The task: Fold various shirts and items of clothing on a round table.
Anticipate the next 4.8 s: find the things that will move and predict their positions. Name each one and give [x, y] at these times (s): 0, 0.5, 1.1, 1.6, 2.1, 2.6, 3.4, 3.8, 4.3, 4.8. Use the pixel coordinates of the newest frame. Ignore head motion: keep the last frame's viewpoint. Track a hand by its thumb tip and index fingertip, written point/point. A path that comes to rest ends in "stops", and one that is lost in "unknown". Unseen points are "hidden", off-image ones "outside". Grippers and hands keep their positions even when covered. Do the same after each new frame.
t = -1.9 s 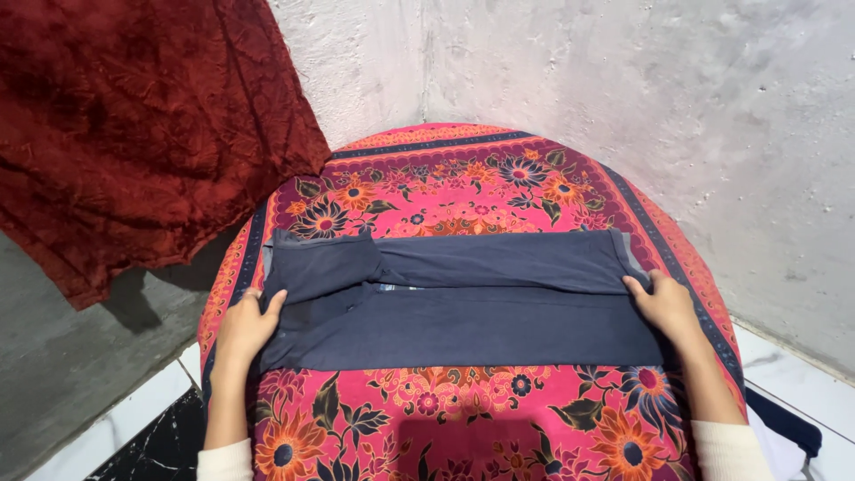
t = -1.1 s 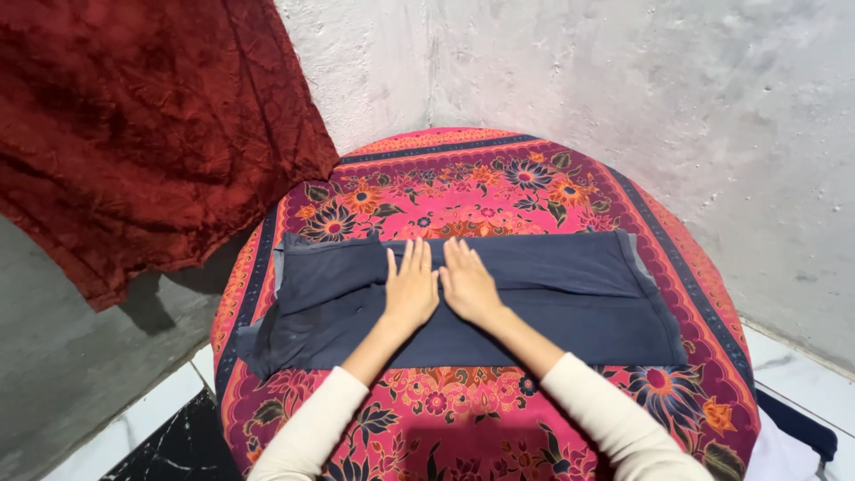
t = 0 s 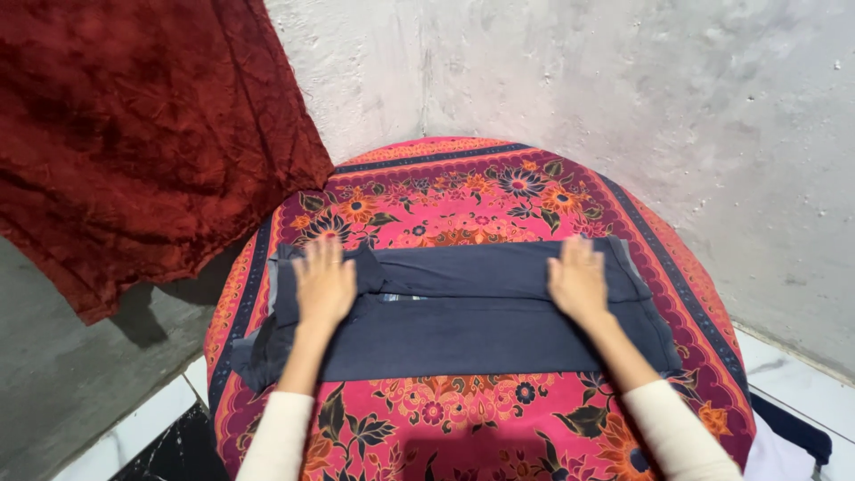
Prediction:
navy blue shirt: [457, 309] [457, 309] [457, 309] [457, 309] [456, 308] [413, 308] [385, 307] stops
left hand: [351, 262]/[331, 236] [427, 273]/[419, 245] [317, 273]/[296, 251] [317, 273]/[296, 251] [317, 274]/[296, 251] [316, 273]/[296, 251] [321, 268]/[300, 243] [414, 284]/[411, 255] [331, 274]/[316, 249] [315, 276]/[300, 253]
right hand: [551, 260]/[575, 235] [466, 265]/[475, 239] [624, 272]/[646, 253] [616, 270]/[652, 278] [615, 275]/[632, 290] [497, 245]/[507, 232] [390, 269]/[386, 271] [423, 272]/[430, 248] [485, 275]/[504, 248] [489, 269]/[513, 270]

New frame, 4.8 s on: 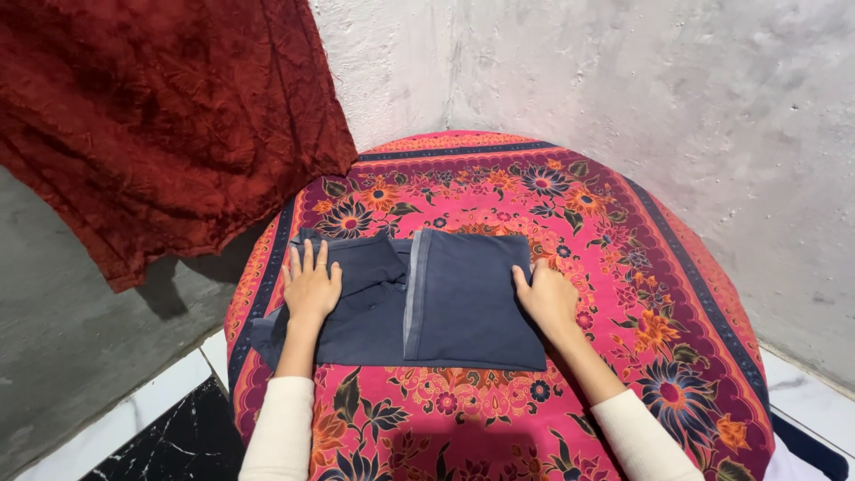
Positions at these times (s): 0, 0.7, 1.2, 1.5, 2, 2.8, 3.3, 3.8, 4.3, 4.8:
navy blue shirt: [409, 299] [408, 298] [420, 300] [425, 299] [391, 296] [352, 296] [357, 295] [358, 295] [351, 284] [479, 282]
left hand: [336, 264]/[322, 239] [334, 264]/[321, 239] [348, 262]/[332, 237] [329, 256]/[308, 237] [325, 261]/[308, 243] [295, 260]/[294, 249] [322, 287]/[320, 289] [411, 372]/[395, 346] [353, 333]/[353, 313] [379, 265]/[387, 247]
right hand: [514, 269]/[537, 271] [517, 262]/[517, 261] [537, 262]/[534, 266] [542, 263]/[537, 265] [436, 223]/[437, 213] [365, 245]/[357, 243] [427, 236]/[427, 235] [411, 239]/[430, 253] [400, 227]/[397, 229] [581, 203]/[561, 188]

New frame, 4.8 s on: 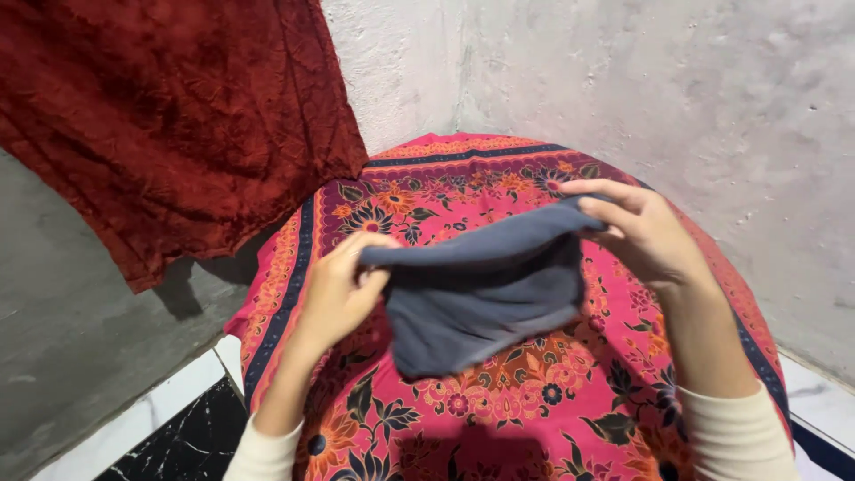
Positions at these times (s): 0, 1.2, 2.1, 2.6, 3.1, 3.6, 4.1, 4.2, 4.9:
navy blue shirt: [484, 283] [489, 368] [489, 368] [489, 368] [487, 361] [486, 354] [506, 310] [508, 266] [487, 162]
left hand: [385, 265]/[393, 248] [411, 268]/[403, 241] [258, 254]/[253, 257] [321, 255]/[312, 245] [430, 336]/[389, 327] [432, 378]/[403, 344] [435, 277]/[444, 281] [437, 235]/[445, 241] [439, 183]/[434, 175]
right hand: [585, 205]/[565, 191] [560, 280]/[565, 255] [742, 294]/[748, 309] [710, 292]/[715, 285] [568, 334]/[587, 360] [538, 384]/[560, 372] [571, 311]/[562, 294] [572, 267]/[565, 255] [543, 187]/[557, 173]

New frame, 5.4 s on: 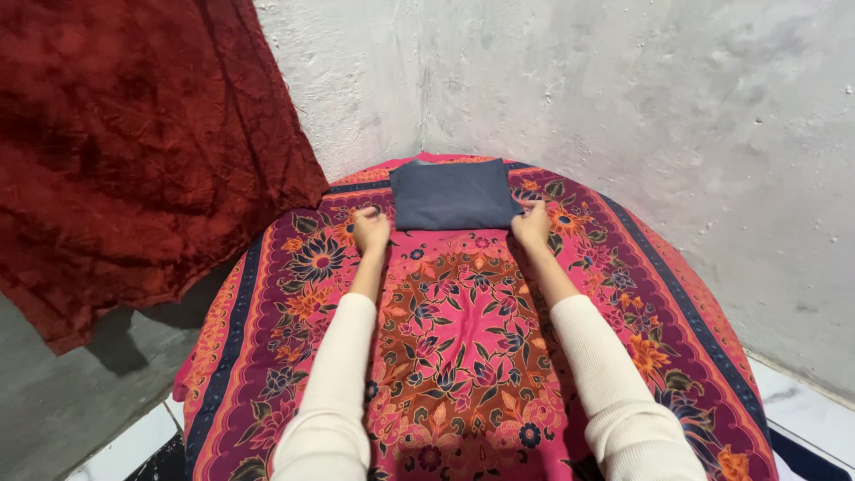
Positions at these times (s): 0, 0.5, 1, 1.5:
left hand: [384, 213]/[374, 208] [427, 272]/[418, 255] [358, 294]/[335, 275] [353, 310]/[331, 287]
right hand: [521, 214]/[529, 202] [441, 272]/[444, 252] [580, 286]/[594, 264] [633, 303]/[653, 281]

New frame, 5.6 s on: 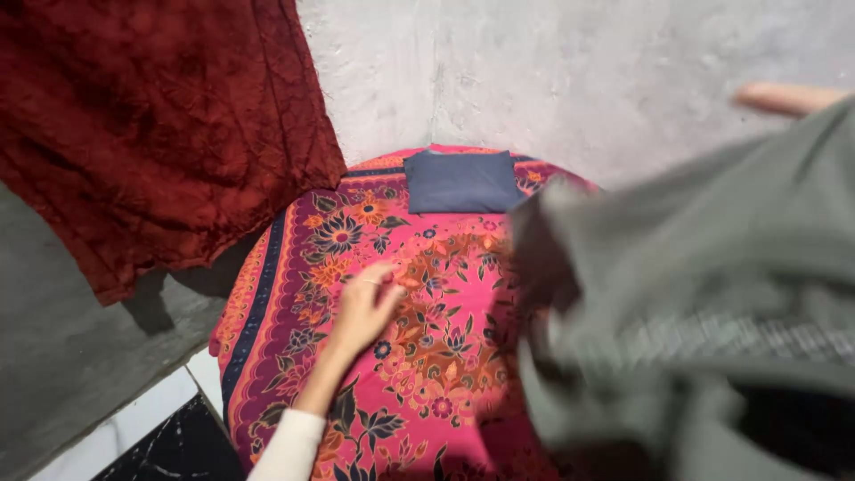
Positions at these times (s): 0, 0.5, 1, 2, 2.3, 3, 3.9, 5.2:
olive green T-shirt: hidden [565, 407] [431, 394] [540, 420] [567, 448] [567, 439] [530, 170] [489, 302]
left hand: [400, 289]/[396, 268] [553, 476]/[561, 464] [338, 313]/[364, 316] [492, 458]/[493, 352] [526, 477]/[562, 403] [472, 475]/[484, 403] [306, 141]/[315, 86] [429, 302]/[435, 268]

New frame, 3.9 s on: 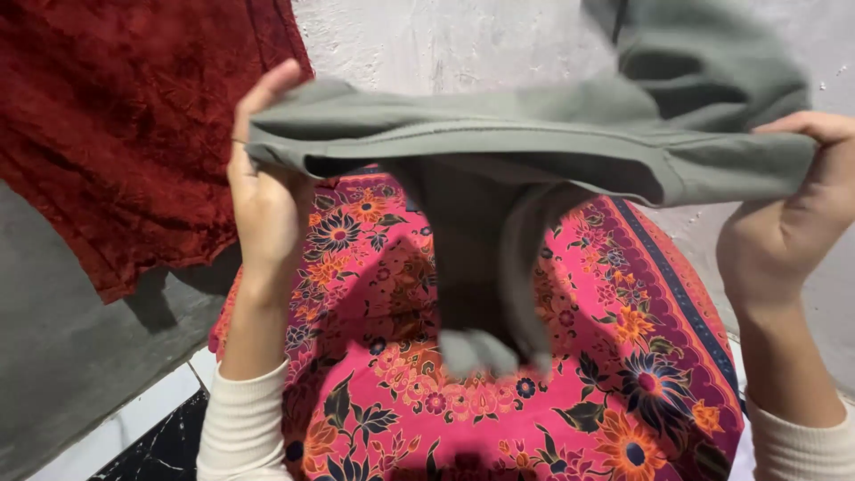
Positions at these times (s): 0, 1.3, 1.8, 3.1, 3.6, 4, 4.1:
olive green T-shirt: [521, 167] [488, 299] [488, 299] [481, 277] [482, 277] [485, 267] [488, 267]
left hand: [297, 140]/[304, 85] [428, 300]/[435, 266] [414, 322]/[395, 281] [379, 314]/[385, 301] [340, 311]/[343, 298] [325, 302]/[345, 274] [321, 304]/[341, 273]
right hand: [746, 187]/[719, 157] [513, 304]/[511, 271] [460, 419]/[447, 375] [572, 334]/[558, 304] [602, 343]/[586, 340] [638, 322]/[621, 306] [646, 315]/[635, 301]

